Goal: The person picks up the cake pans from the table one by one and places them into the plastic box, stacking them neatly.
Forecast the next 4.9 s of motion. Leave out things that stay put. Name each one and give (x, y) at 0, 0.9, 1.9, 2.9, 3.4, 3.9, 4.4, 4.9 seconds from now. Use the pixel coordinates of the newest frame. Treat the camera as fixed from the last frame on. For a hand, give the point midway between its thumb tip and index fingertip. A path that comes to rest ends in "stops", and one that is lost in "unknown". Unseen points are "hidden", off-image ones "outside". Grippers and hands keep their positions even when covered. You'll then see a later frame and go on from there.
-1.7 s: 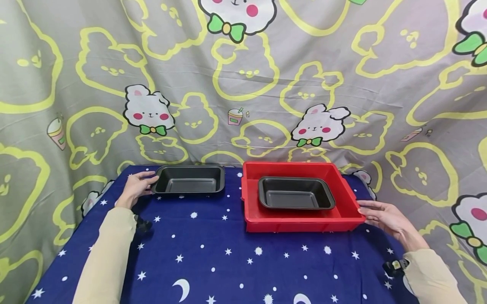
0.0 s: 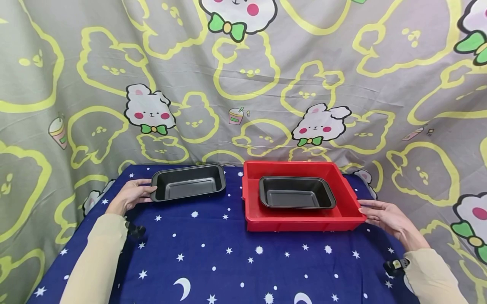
dark metal loaf pan: (188, 183) (188, 184) (194, 176) (216, 166) (232, 167) (247, 167) (262, 169) (276, 173)
left hand: (152, 185) (152, 187) (158, 179) (176, 168) (190, 167) (207, 167) (222, 168) (235, 171)

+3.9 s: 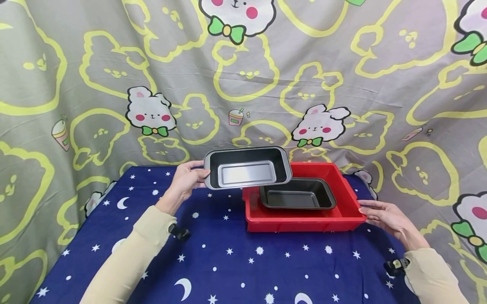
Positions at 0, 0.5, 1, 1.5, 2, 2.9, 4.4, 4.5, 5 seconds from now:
dark metal loaf pan: (247, 168) (262, 170) (275, 173) (286, 176) (293, 179) (298, 187) (296, 191) stops
left hand: (207, 168) (222, 169) (235, 171) (247, 173) (256, 176) (264, 182) (264, 185) (263, 185) (249, 180)

